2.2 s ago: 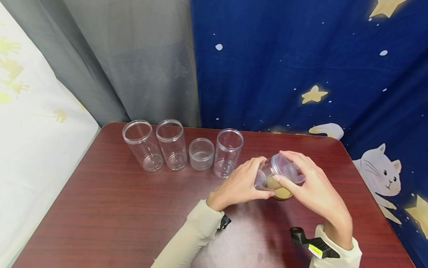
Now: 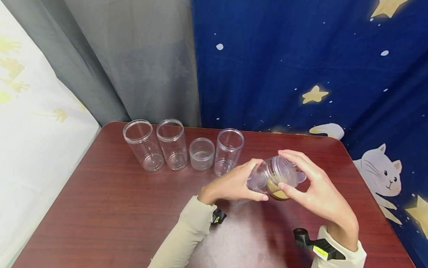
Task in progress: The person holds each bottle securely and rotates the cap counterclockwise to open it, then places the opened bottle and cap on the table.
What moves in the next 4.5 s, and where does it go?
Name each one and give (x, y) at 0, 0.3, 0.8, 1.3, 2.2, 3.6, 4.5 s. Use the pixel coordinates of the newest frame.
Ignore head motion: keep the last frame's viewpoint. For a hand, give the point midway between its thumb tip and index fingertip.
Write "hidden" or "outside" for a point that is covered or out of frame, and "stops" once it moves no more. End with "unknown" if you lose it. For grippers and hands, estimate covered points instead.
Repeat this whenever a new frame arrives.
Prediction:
tall clear plastic jar: (263, 176) (262, 176) (257, 175) (253, 177) (235, 177) (220, 177) (217, 178)
clear plastic screw lid: (285, 172) (286, 171) (284, 170) (284, 168) (281, 160) (274, 158) (273, 157)
left hand: (263, 181) (261, 180) (256, 180) (251, 180) (235, 179) (218, 180) (216, 178)
right hand: (276, 171) (277, 170) (276, 170) (275, 167) (274, 158) (270, 155) (269, 154)

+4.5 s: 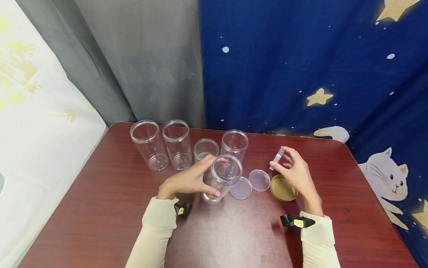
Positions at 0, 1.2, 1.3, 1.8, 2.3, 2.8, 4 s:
clear plastic screw lid: (277, 159) (274, 161) (274, 162) (274, 163) (273, 165) stops
right hand: (273, 156) (271, 161) (271, 161) (273, 161) (272, 163) stops

